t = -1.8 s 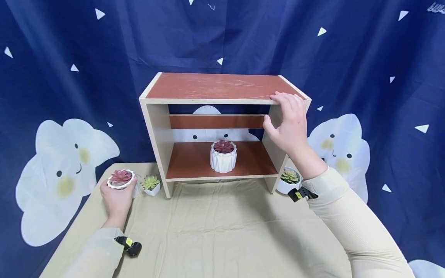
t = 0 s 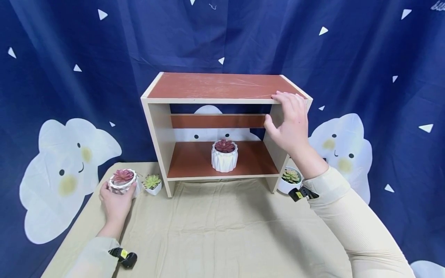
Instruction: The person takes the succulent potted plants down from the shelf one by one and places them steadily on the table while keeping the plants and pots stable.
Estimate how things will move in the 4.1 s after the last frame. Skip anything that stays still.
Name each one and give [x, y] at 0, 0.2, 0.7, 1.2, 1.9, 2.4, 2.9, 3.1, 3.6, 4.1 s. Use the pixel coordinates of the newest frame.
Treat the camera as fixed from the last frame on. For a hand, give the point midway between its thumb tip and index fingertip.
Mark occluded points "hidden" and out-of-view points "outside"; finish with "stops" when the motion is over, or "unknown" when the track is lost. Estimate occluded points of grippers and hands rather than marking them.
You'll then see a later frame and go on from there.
left hand: [116, 184] [114, 184] [112, 185] [113, 183] [124, 175] [129, 168] [135, 162] [136, 157] [143, 145] [149, 131]

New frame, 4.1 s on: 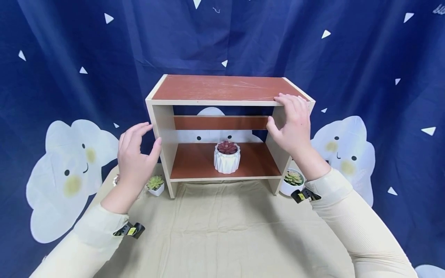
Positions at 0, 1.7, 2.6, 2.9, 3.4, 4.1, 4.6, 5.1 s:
left hand: [153, 132] [169, 110] [180, 101] [186, 100] [191, 100] stops

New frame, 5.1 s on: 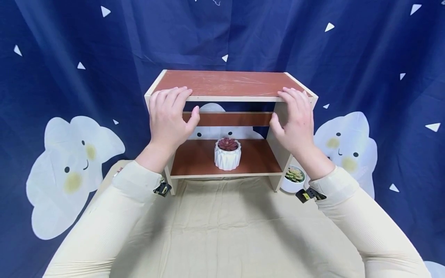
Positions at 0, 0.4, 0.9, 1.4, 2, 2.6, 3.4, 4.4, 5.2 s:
right hand: [277, 102] [277, 104] [278, 108] [277, 113] [272, 120] [267, 127] [260, 136] [251, 144] [246, 149]

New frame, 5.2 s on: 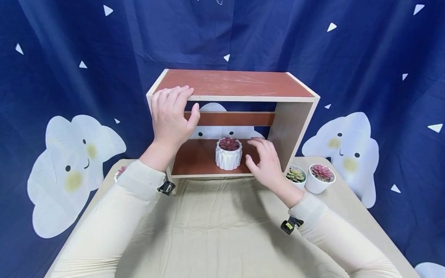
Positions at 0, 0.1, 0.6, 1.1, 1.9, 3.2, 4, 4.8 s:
right hand: [247, 149] [247, 149] [244, 151] [242, 152] [240, 152] [232, 149] [229, 147] [228, 148]

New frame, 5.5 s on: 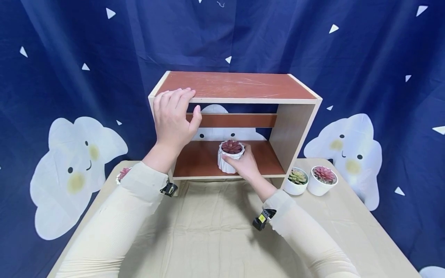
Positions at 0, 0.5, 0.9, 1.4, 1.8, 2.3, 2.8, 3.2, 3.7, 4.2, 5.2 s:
red succulent in white ribbed pot: [231, 157] [231, 158] [232, 160] [233, 161] [233, 161] [236, 163] [240, 165] [250, 165] [257, 167] [265, 170] [281, 177]
right hand: [231, 151] [232, 152] [233, 154] [233, 156] [234, 156] [235, 157] [241, 159] [250, 159] [259, 161] [267, 165] [284, 172]

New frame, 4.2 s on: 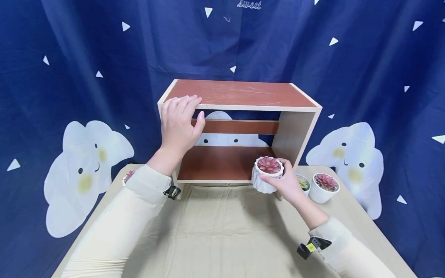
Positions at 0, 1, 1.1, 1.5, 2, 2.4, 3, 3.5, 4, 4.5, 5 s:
red succulent in white ribbed pot: [267, 174] [282, 181] [285, 182] [290, 187] [300, 192] [307, 196] [313, 201] [316, 204] stops
right hand: [269, 169] [285, 176] [287, 177] [293, 182] [304, 187] [311, 190] [316, 197] [320, 200] [322, 202] stops

